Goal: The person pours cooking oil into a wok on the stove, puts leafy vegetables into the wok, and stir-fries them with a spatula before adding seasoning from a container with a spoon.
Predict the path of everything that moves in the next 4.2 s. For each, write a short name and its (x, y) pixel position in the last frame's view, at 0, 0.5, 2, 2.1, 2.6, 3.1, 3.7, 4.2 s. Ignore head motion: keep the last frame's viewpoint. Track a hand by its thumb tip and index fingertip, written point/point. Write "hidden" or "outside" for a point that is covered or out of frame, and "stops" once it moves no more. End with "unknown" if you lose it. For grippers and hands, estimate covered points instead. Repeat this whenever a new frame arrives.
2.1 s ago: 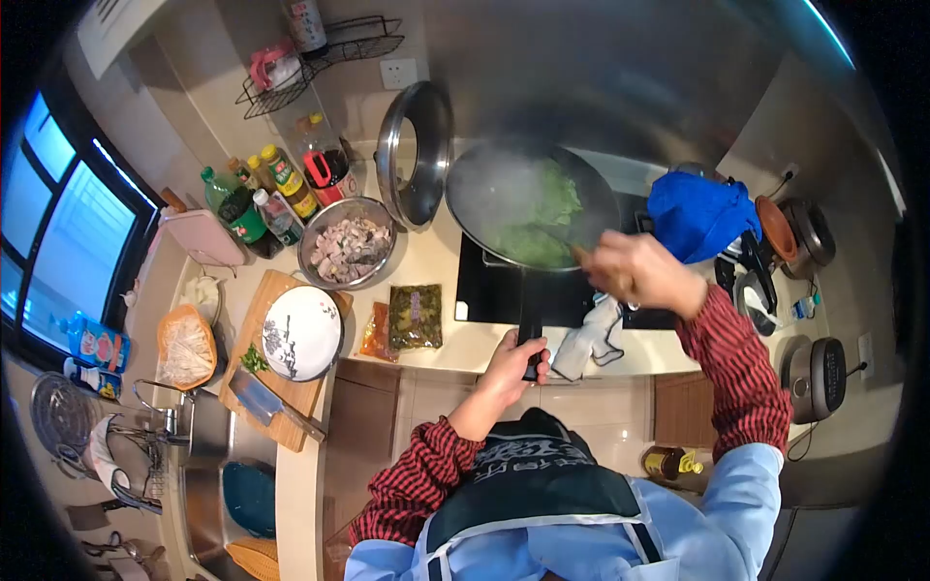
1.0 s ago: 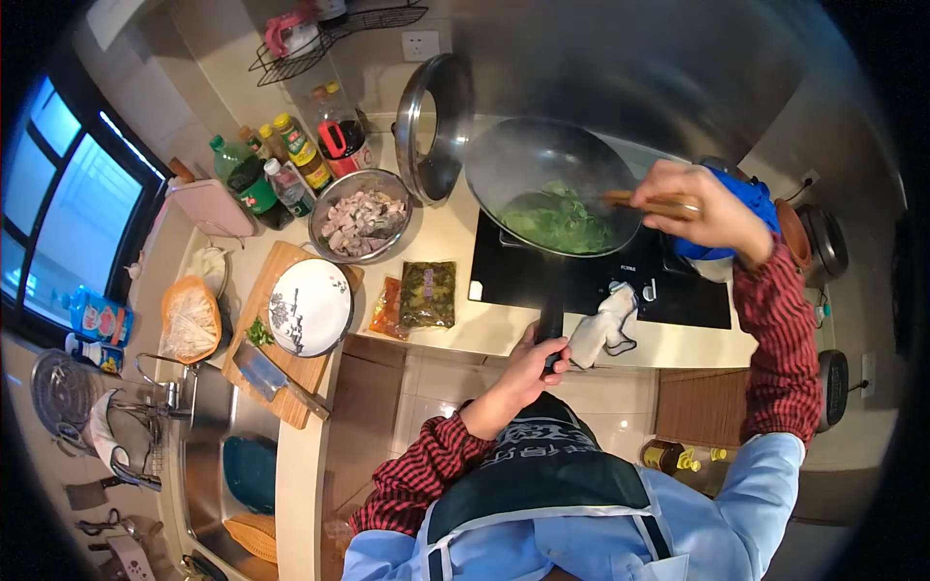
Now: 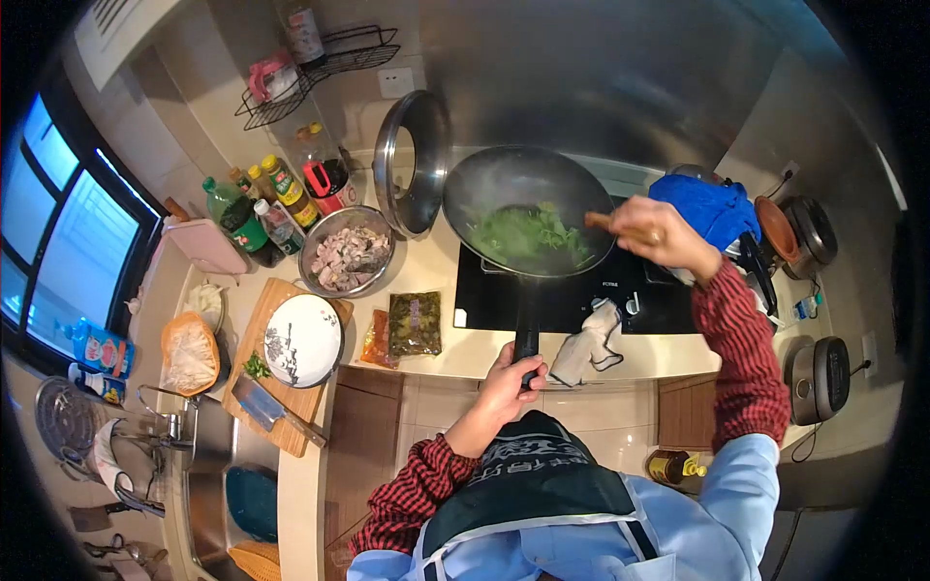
metal spatula with wooden handle: (589, 219) (560, 235) (580, 202) (582, 205) (635, 176) (581, 249) (568, 252) (606, 161)
right hand: (626, 241)/(621, 226) (594, 272)/(584, 259) (630, 193)/(623, 177) (633, 193)/(626, 176) (661, 143)/(662, 151) (640, 281)/(628, 266) (599, 291)/(579, 279) (625, 147)/(625, 144)

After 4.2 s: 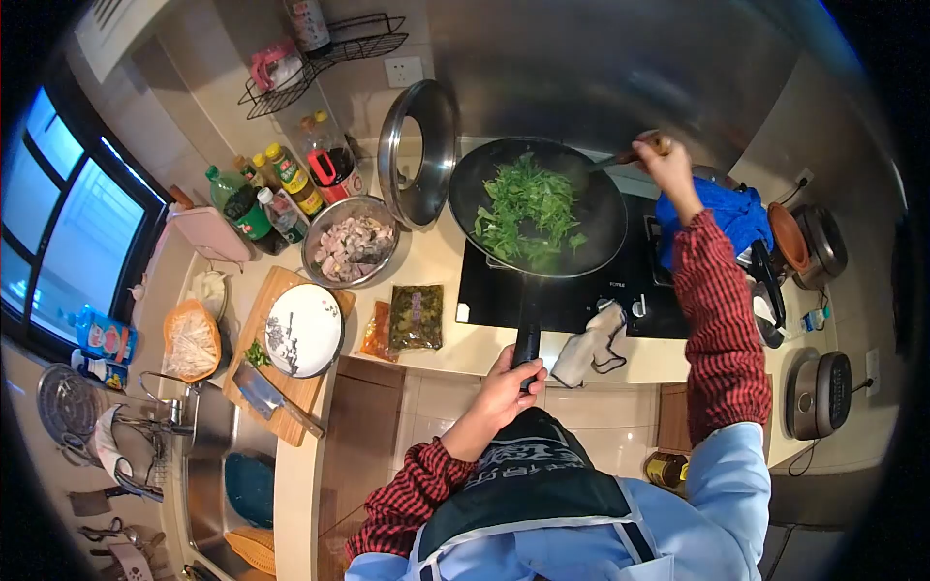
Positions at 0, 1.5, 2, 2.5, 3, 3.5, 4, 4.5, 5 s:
metal spatula with wooden handle: (616, 160) (577, 260) (535, 258) (535, 258) (535, 258) (535, 258) (535, 258) (535, 258) (557, 237)
white plate with ink pattern: (302, 331) (302, 331) (302, 331) (287, 345) (195, 414) (184, 413) (186, 413) (231, 409) (334, 336)
left hand: (539, 361)/(532, 354) (534, 384)/(539, 387) (323, 431)/(335, 416) (193, 419)/(192, 415) (165, 384)/(169, 392) (170, 402)/(178, 408) (169, 405)/(180, 407) (182, 416)/(190, 407) (276, 358)/(280, 337)
right hand: (635, 147)/(636, 144) (614, 304)/(611, 285) (312, 358)/(333, 353) (274, 347)/(279, 342) (178, 393)/(182, 384) (170, 395)/(172, 390) (174, 394)/(177, 387) (228, 387)/(235, 380) (584, 265)/(567, 249)

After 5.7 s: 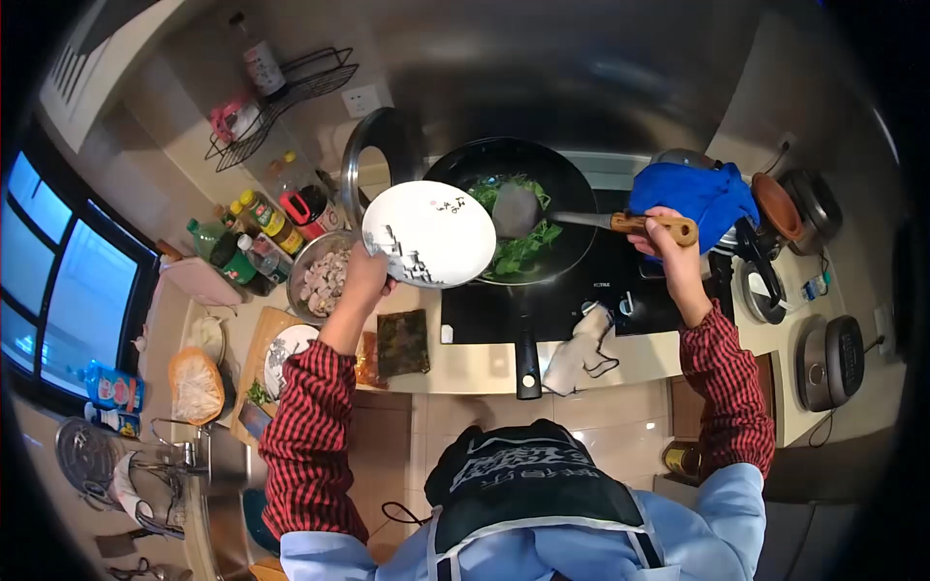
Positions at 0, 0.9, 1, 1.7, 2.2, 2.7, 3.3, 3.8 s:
metal spatula with wooden handle: (596, 221) (603, 200) (608, 217) (563, 182) (512, 213) (594, 166) (539, 233) (510, 217)
white plate with ink pattern: (429, 232) (476, 134) (450, 145) (294, 372) (288, 370) (293, 361) stops
left hand: (389, 255)/(391, 247) (436, 160)/(430, 133) (406, 182)/(392, 161) (294, 409)/(289, 402) (285, 407)/(284, 403) (285, 400)/(266, 397) (533, 367)/(537, 369) (536, 376)/(537, 376)
right hand: (648, 225)/(646, 215) (621, 210)/(623, 199) (631, 227)/(631, 214) (594, 164)/(591, 152) (556, 229)/(540, 216) (617, 146)/(618, 145) (608, 262)/(592, 246) (559, 259)/(539, 245)

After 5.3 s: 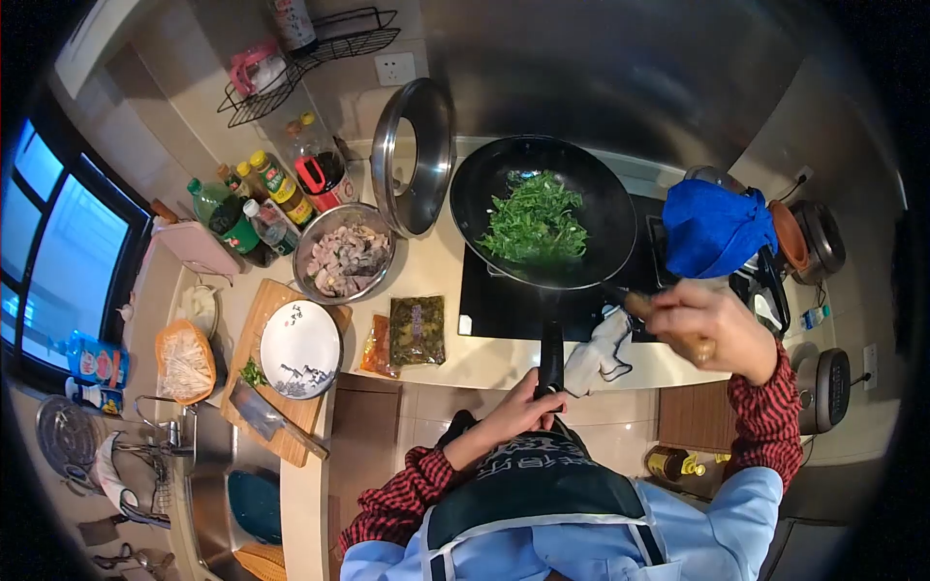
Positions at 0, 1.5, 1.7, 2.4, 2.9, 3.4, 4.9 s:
metal spatula with wooden handle: (622, 296) (626, 243) (612, 237) stops
seasoning jar with pink lid: (259, 70) (273, 7) (390, 80) (529, 293) (527, 294) (521, 283) (387, 294)
small white seasoning spoon: hidden hidden hidden hidden hidden (551, 269) (577, 126)
left hand: (561, 394)/(556, 386) outside/(242, 7) (319, 51)/(336, 63) (492, 285)/(484, 311) (510, 281)/(507, 303) (487, 265)/(495, 280) (340, 303)/(352, 292)
right hand: (669, 343)/(653, 325) (648, 352)/(651, 307) (678, 329)/(679, 301) (573, 299)/(572, 290) (570, 305)/(566, 301) (566, 264)/(564, 264) (592, 128)/(594, 134)

